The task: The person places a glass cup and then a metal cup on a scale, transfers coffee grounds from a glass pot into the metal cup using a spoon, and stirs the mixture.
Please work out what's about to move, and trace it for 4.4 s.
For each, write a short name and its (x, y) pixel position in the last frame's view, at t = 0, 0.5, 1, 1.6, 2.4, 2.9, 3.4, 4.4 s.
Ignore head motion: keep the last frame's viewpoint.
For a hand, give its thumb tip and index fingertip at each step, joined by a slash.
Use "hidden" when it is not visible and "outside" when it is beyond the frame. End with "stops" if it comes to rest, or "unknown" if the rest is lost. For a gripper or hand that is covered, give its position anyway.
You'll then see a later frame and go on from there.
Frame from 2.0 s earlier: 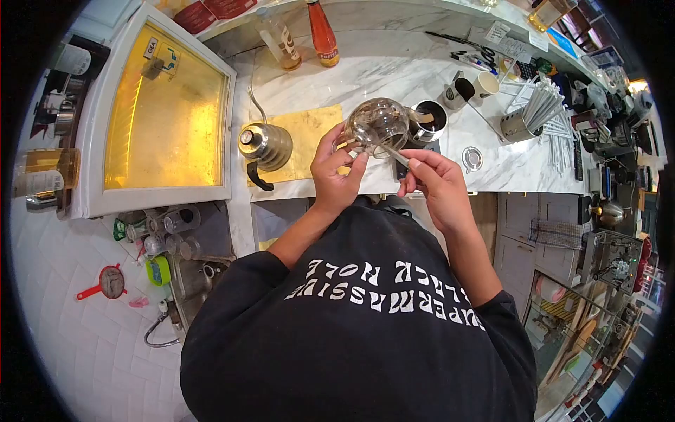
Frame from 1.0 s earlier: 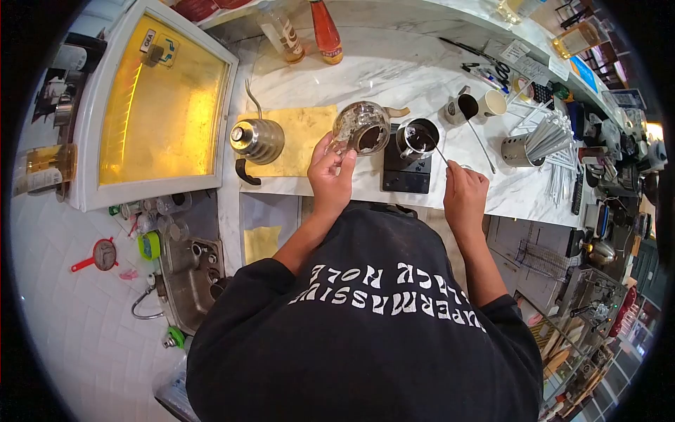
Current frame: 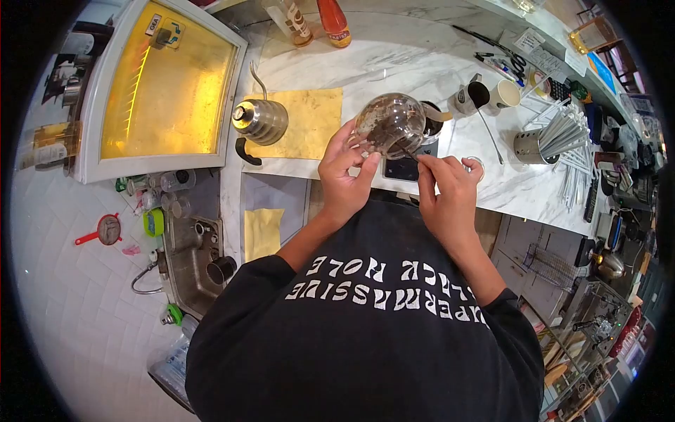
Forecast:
glass teapot with coffee grounds: (390, 126) (398, 133) (366, 116) (361, 109) (382, 104) (382, 106) (377, 104) (362, 96)
short metal spoon: (407, 153) (407, 164) (441, 148) (446, 132) (411, 124) (396, 138) (399, 128) (443, 127)
left hand: (375, 154)/(369, 164) (381, 162)/(371, 172) (357, 142)/(354, 154) (351, 134)/(350, 145) (367, 131)/(359, 142) (367, 135)/(356, 147) (365, 132)/(356, 141) (352, 122)/(351, 134)
right hand: (423, 171)/(421, 162) (429, 171)/(418, 170) (460, 159)/(451, 156) (455, 144)/(457, 138) (425, 141)/(422, 129) (412, 151)/(409, 143) (426, 136)/(414, 133) (460, 152)/(457, 139)

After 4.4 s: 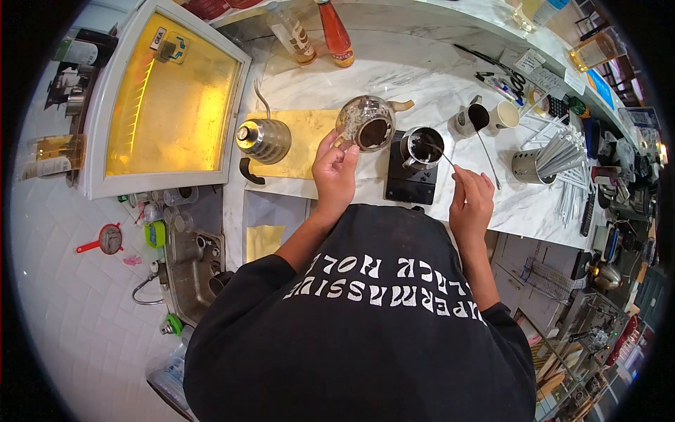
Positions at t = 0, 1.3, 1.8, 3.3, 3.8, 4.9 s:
glass teapot with coffee grounds: (366, 123) (386, 133) (385, 130) (384, 132) (393, 135) (392, 137)
short metal spoon: (444, 155) (401, 169) (408, 156) stops
left hand: (356, 149)/(354, 160) (372, 162)/(361, 172) (371, 158)/(362, 168) (370, 160)/(363, 170) (376, 165)/(365, 173) (374, 164)/(365, 172)
right hand: (459, 179)/(456, 167) (415, 177)/(407, 170) (433, 167)/(421, 162) (433, 185)/(431, 173) (428, 182)/(425, 167) (430, 171)/(423, 166)

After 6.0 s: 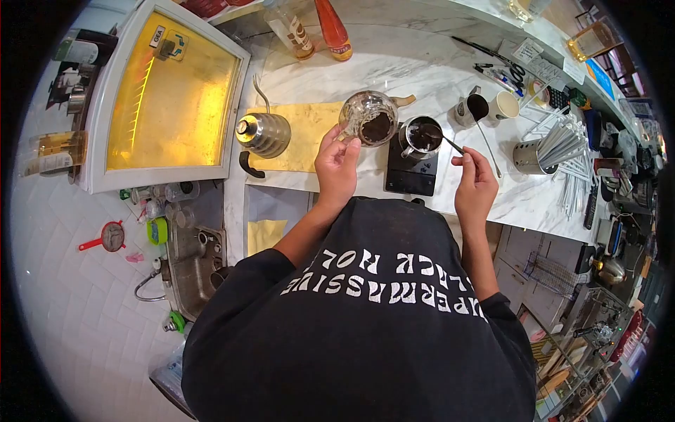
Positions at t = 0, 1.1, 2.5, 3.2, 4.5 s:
glass teapot with coffee grounds: (369, 118) (357, 148) (310, 138) stops
short metal spoon: (451, 143) (385, 154) (299, 126) stops
long thin bar spoon: (487, 146) (487, 146) (487, 146) (487, 146) (493, 128)
left hand: (356, 141)/(358, 149) (335, 159)/(339, 165) (307, 162)/(293, 160) (382, 194)/(357, 177) (394, 186)/(372, 171)
right hand: (466, 157)/(462, 150) (377, 160)/(378, 152) (429, 196)/(430, 186) (483, 160)/(495, 147) (496, 136)/(493, 131)

